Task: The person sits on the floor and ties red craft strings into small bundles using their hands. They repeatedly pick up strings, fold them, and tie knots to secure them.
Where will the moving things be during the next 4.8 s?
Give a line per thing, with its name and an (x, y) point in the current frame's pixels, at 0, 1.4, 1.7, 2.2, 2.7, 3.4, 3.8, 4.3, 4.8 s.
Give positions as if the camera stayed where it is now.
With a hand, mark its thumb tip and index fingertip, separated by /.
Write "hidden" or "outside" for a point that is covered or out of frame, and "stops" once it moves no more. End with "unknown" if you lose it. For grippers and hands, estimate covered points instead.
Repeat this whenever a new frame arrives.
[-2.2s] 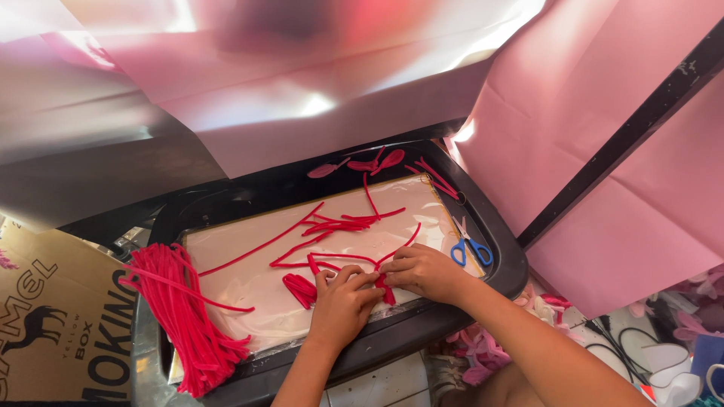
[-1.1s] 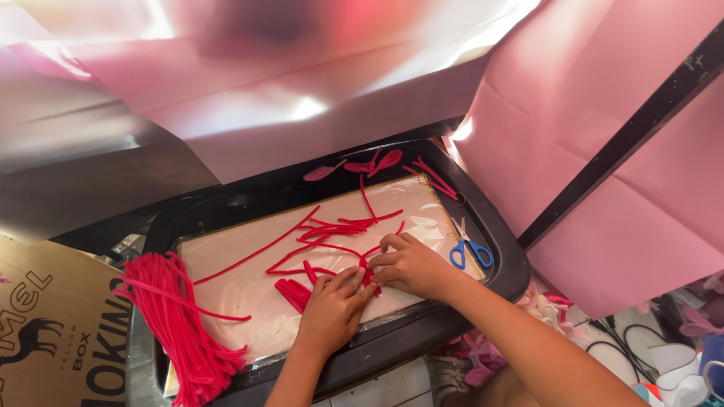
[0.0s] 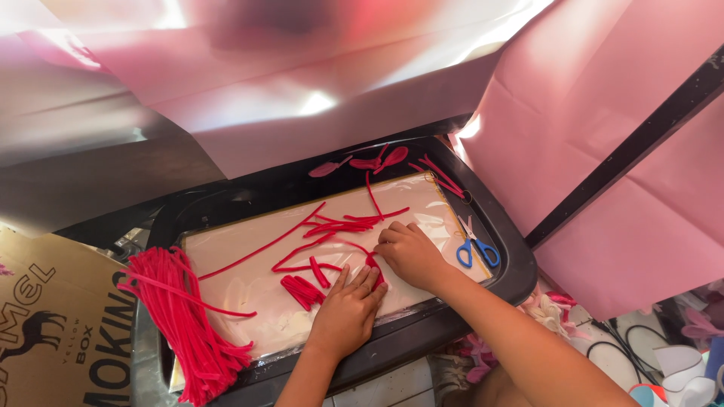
left hand: (376, 304)/(387, 286) (378, 302)/(391, 283) (376, 296)/(377, 273) (377, 291)/(343, 241) (373, 291)/(344, 236) (376, 290)/(357, 237) (374, 291)/(360, 239) (376, 243)/(383, 247) (378, 240)/(376, 245)
right hand: (381, 251)/(377, 252) (384, 277)/(382, 275) (380, 278)/(378, 276) (382, 280)/(375, 286) (379, 284)/(371, 285) stops

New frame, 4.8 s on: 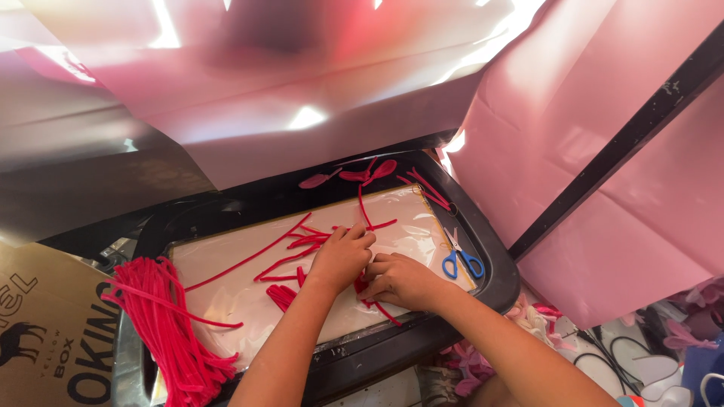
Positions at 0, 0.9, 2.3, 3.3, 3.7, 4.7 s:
red pipe-cleaner petal bundle: (362, 283) (360, 282) (358, 288) (362, 287) (366, 290) (371, 299)
left hand: (366, 252)/(365, 257) (355, 255)/(354, 261) (345, 310)/(363, 295) (366, 306)/(369, 301) (366, 307)/(369, 302) (366, 307)/(367, 309)
right hand: (368, 300)/(360, 298) (368, 300)/(362, 298) (368, 298)/(359, 298) (368, 299)/(367, 296) (375, 298)/(371, 295) (376, 302)/(375, 299)

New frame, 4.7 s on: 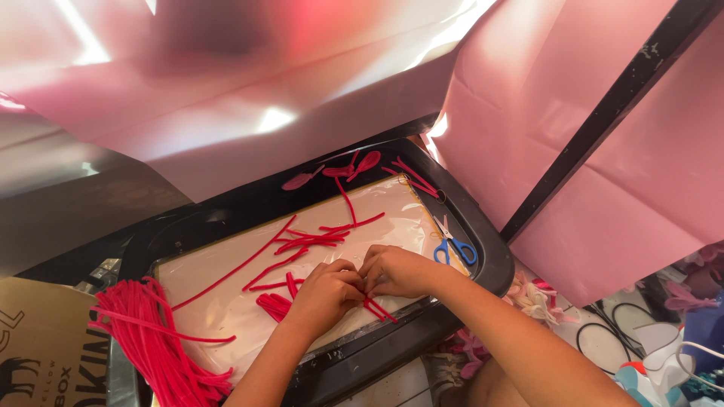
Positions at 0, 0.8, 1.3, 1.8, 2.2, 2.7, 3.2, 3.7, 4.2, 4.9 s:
red pipe-cleaner petal bundle: (365, 296) (368, 296) (365, 288) (367, 297) (351, 308) (355, 336) (339, 343) (333, 352) (345, 365) (337, 385)
left hand: (361, 304)/(363, 306) (364, 298)/(367, 296) (361, 289)/(361, 292) (358, 299)/(368, 298) (365, 307)/(359, 297) (363, 333)/(370, 353) (341, 319)/(352, 342) (339, 319)/(347, 341) (359, 344)/(361, 370) (355, 347)/(357, 380)
right hand: (370, 299)/(368, 296) (379, 285)/(377, 287) (375, 297)/(363, 274) (368, 298)/(368, 309) (364, 301)/(368, 312) (366, 330)/(364, 336) (356, 302)/(351, 298) (336, 321)/(338, 321) (345, 343)/(343, 344) (350, 360)/(332, 360)

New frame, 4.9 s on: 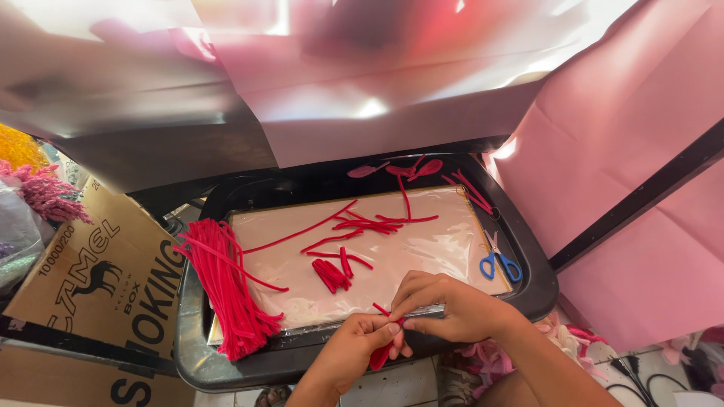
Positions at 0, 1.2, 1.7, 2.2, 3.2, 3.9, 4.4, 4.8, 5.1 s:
red pipe-cleaner petal bundle: (382, 348) (379, 345) (372, 356) (367, 355) (384, 356) (388, 320) (385, 330) (390, 335) (397, 340)
left hand: (400, 323)/(397, 351) (397, 318)/(398, 344) (392, 329)/(385, 360) (380, 338)/(388, 355) (385, 352)/(386, 382) (380, 338)/(391, 350) (389, 333)/(393, 359) (386, 338)/(390, 361) (377, 346)/(389, 357)
right hand: (402, 326)/(386, 322) (401, 325)/(390, 319) (395, 335)/(387, 331) (383, 339)/(379, 341) (387, 357)/(387, 357) (388, 322)/(396, 321) (394, 330)/(383, 329) (399, 333)/(395, 333) (398, 331)/(397, 331)

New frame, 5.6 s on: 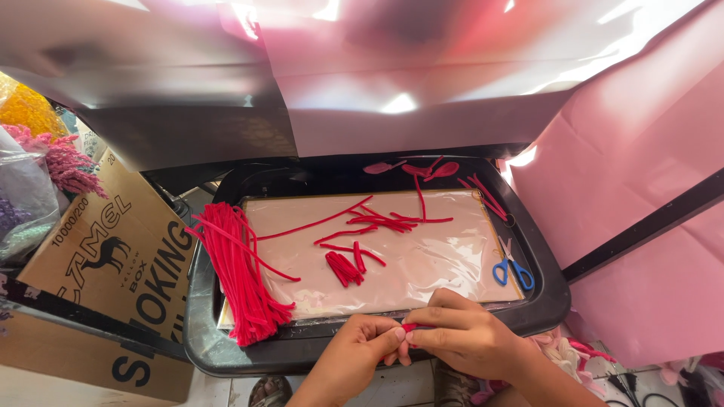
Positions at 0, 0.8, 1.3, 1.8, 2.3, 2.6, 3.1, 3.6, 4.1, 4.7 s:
red pipe-cleaner petal bundle: (407, 329) (388, 337) (396, 332) (394, 334) (380, 331) (383, 318) (399, 285) (405, 286) (417, 303) (415, 295)
left hand: (407, 330)/(408, 359) (400, 332)/(398, 356) (403, 333)/(403, 354) (397, 337)/(401, 362) (382, 331)/(389, 338) (387, 309)/(387, 295) (402, 302)/(411, 317) (416, 309)/(426, 312) (410, 315)/(403, 345) (415, 309)/(422, 333)
right hand: (419, 341)/(409, 336) (405, 326)/(401, 331) (410, 335)/(408, 338) (406, 332)/(400, 338) (400, 329)/(403, 348) (396, 335)/(401, 353) (407, 301)/(387, 306) (409, 299)/(400, 309) (405, 310)/(390, 306) (416, 286)/(409, 301)

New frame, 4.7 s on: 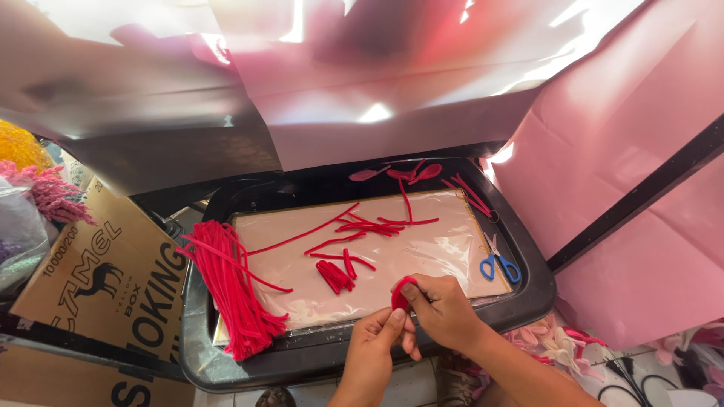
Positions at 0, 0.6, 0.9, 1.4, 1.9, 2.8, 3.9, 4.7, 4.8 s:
red pipe-cleaner petal bundle: (402, 296) (397, 298) (396, 302) (394, 298) (399, 301) (383, 281) (387, 286) (414, 247) (433, 248)
left hand: (403, 309)/(412, 332) (399, 312)/(406, 336) (399, 314)/(406, 337) (395, 311)/(401, 335) (400, 314)/(406, 338) (376, 303)/(399, 311) (384, 298)/(395, 319) (391, 305)/(394, 317) (372, 304)/(368, 302)
right hand: (402, 287)/(397, 302) (401, 288)/(415, 295) (395, 296)/(393, 300) (397, 296)/(386, 280) (411, 264)/(427, 292) (384, 270)/(391, 293) (392, 275)/(402, 284) (415, 237)/(409, 238) (433, 235)/(442, 252)

